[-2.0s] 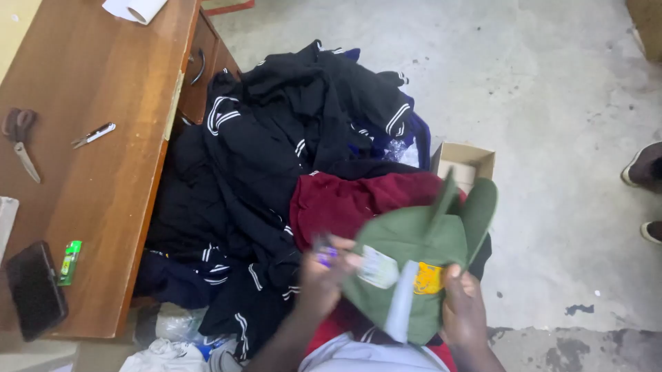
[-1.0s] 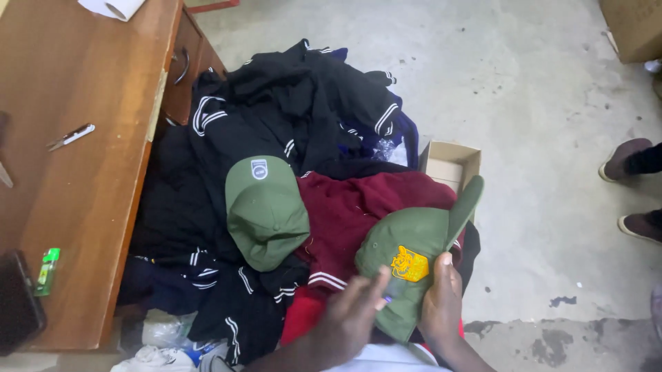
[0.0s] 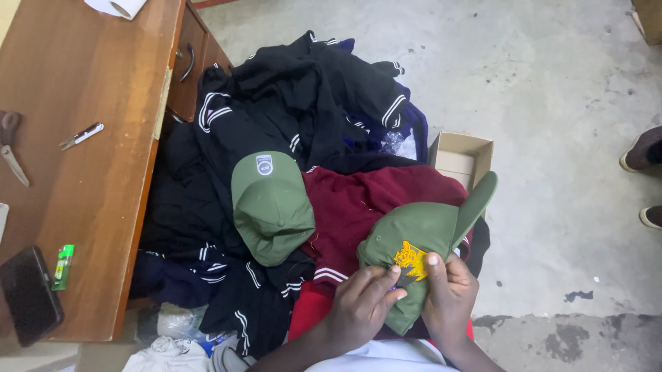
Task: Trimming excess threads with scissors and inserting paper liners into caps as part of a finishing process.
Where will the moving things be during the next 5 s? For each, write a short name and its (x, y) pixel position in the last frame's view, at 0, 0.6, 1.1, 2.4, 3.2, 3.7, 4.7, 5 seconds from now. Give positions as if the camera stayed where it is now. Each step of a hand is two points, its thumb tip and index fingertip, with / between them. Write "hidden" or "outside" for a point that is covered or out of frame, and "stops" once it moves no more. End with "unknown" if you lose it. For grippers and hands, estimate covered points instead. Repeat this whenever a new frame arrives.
green cap with yellow tiger patch: (419, 251) (419, 253) (421, 255) (418, 256) (425, 261) (421, 259) (438, 232) (431, 246)
left hand: (404, 294)/(396, 271) (404, 289)/(401, 275) (408, 298)/(403, 276) (403, 305)/(400, 283) (396, 293)/(390, 269) (407, 302)/(401, 280) (416, 294)/(431, 277) (347, 262)/(353, 245)
right hand: (433, 256)/(426, 273) (439, 254)/(437, 282) (444, 254)/(444, 289) (440, 263)/(435, 289) (453, 267)/(430, 270) (446, 266)/(431, 286) (462, 257)/(449, 260) (463, 257)/(446, 234)

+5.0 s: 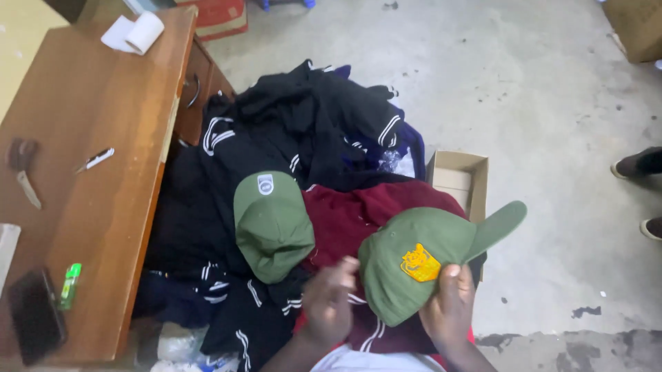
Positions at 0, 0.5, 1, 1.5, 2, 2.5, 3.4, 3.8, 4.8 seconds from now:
green cap with yellow tiger patch: (424, 258) (414, 259) (404, 265) (404, 271) stops
left hand: (343, 275)/(349, 258) (375, 276)/(375, 278) (370, 293)/(366, 260) (366, 289)/(376, 274) (372, 293)/(382, 279) (369, 296)/(379, 282) (371, 294)/(383, 280) (368, 294)/(378, 278) (368, 288)/(378, 273)
right hand: (455, 267)/(439, 247) (392, 295)/(419, 256) (391, 298)/(408, 250) (396, 296)/(407, 268) (396, 299)/(410, 273) (397, 297)/(408, 272) (397, 299)/(405, 269) (398, 300)/(405, 263) (396, 296)/(403, 262)

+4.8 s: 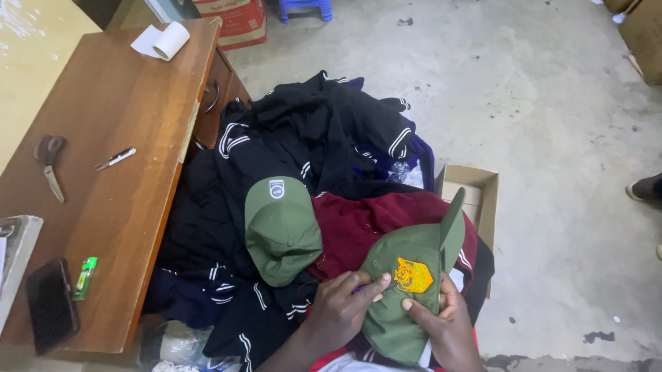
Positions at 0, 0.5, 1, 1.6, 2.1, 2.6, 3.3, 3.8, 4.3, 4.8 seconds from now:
green cap with yellow tiger patch: (412, 279) (407, 265) (427, 257) (414, 239) (398, 240) (391, 237) (380, 235) (395, 240) (394, 243) (395, 248)
purple thread snips: (362, 288) (369, 284) (375, 279) (361, 273) (349, 269) (336, 261) (345, 277) (340, 268) (355, 272) (355, 281)
white paper liner: hidden hidden (410, 319) (380, 301) (369, 288) (374, 280) (371, 303) (369, 293) (380, 296) (373, 309)
left hand: (377, 291)/(387, 276) (387, 334)/(401, 336) (401, 289)/(379, 236) (372, 278)/(382, 279) (364, 276)/(360, 262) (354, 252)/(354, 254) (357, 271)/(355, 276) (351, 271)/(352, 270) (366, 273)/(359, 273) (373, 280)/(369, 282)
right hand: (404, 302)/(412, 268) (403, 286)/(395, 270) (393, 298)/(394, 259) (391, 267)/(389, 248) (389, 264)/(382, 256) (393, 256)/(400, 240) (371, 271)/(384, 224) (362, 266)/(363, 248) (370, 268)/(389, 279) (377, 278)/(388, 280)

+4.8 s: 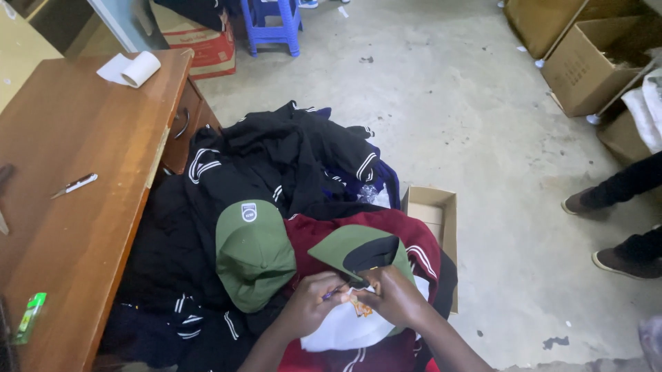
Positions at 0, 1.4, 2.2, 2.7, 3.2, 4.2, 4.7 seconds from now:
green cap with yellow tiger patch: (367, 260) (391, 234) (367, 239) (364, 269) (391, 244) (384, 237) (377, 241)
purple thread snips: (331, 296) (299, 279) (291, 258) (328, 283) (324, 271) (326, 279) (320, 263)
white paper liner: (350, 322) (347, 241) (335, 251) (375, 256) (360, 258) (351, 258) (349, 270)
left hand: (348, 292)/(344, 296) (320, 275)/(316, 263) (328, 263)/(323, 251) (356, 285)/(355, 266) (350, 271)/(356, 262) (341, 276)/(341, 272) (344, 269)/(343, 274)
right hand: (352, 291)/(362, 293) (387, 258)/(383, 257) (358, 266)/(370, 243) (373, 278)/(372, 278) (365, 278)/(373, 276) (357, 270)/(358, 267) (357, 263)/(360, 264)

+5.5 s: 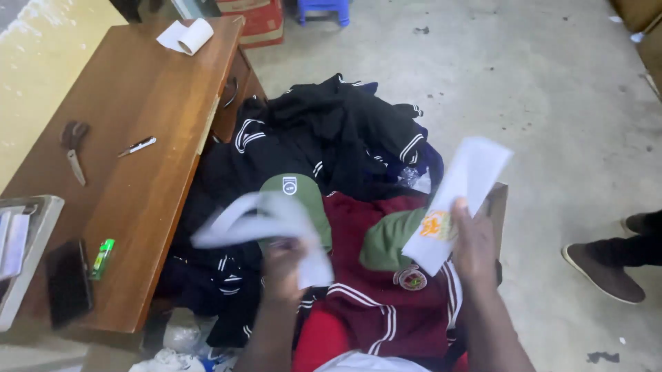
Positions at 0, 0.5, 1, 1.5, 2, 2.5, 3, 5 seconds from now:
green cap with yellow tiger patch: (398, 240) (406, 269) (402, 242) (412, 245) (400, 268) (395, 245) (372, 278) hidden
purple thread snips: hidden hidden (421, 264) (400, 265) (361, 241) (334, 300) (321, 247) (135, 234)
large dark-handled scissors: (73, 149) (73, 149) (73, 149) (73, 149) (73, 149) (73, 149) (73, 149) (60, 138)
white paper liner: (455, 202) (418, 281) (452, 323) (452, 323) (452, 323) (446, 317) (393, 251) hidden
torn white paper strip: (267, 225) (413, 206) (466, 246) (487, 253) hidden hidden hidden hidden
left hand: (301, 256)/(290, 241) (389, 232)/(384, 230) (448, 260)/(447, 258) (433, 261)/(428, 272) (387, 241)/(368, 229) (361, 283)/(362, 278) (341, 255)/(342, 251) (90, 166)/(75, 168)
right hand: (461, 212)/(454, 209) (419, 282)/(410, 283) (465, 237)/(464, 236) (474, 251)/(479, 252) (507, 261)/(495, 280) (448, 302)/(443, 301) (393, 238)/(393, 242) unknown

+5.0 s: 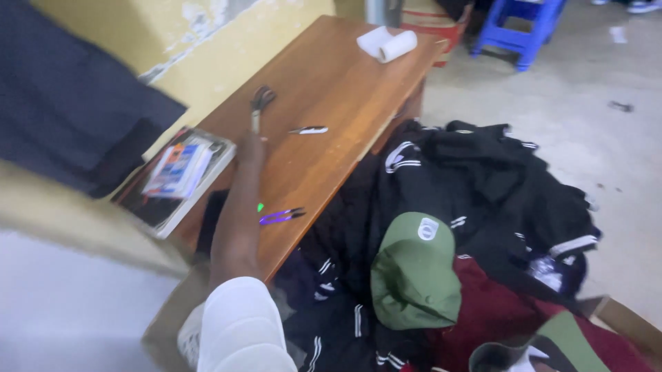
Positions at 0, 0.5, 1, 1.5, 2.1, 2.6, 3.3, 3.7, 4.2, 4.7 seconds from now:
large dark-handled scissors: (259, 109) (280, 130) outside outside outside (453, 353) outside (473, 358) (496, 348) (480, 371)
left hand: (267, 139)/(255, 136) (260, 148)/(261, 150) (440, 370)/outside (511, 340)/(516, 335) outside (433, 364)/(428, 363) outside outside/(480, 367) outside/(477, 360) outside

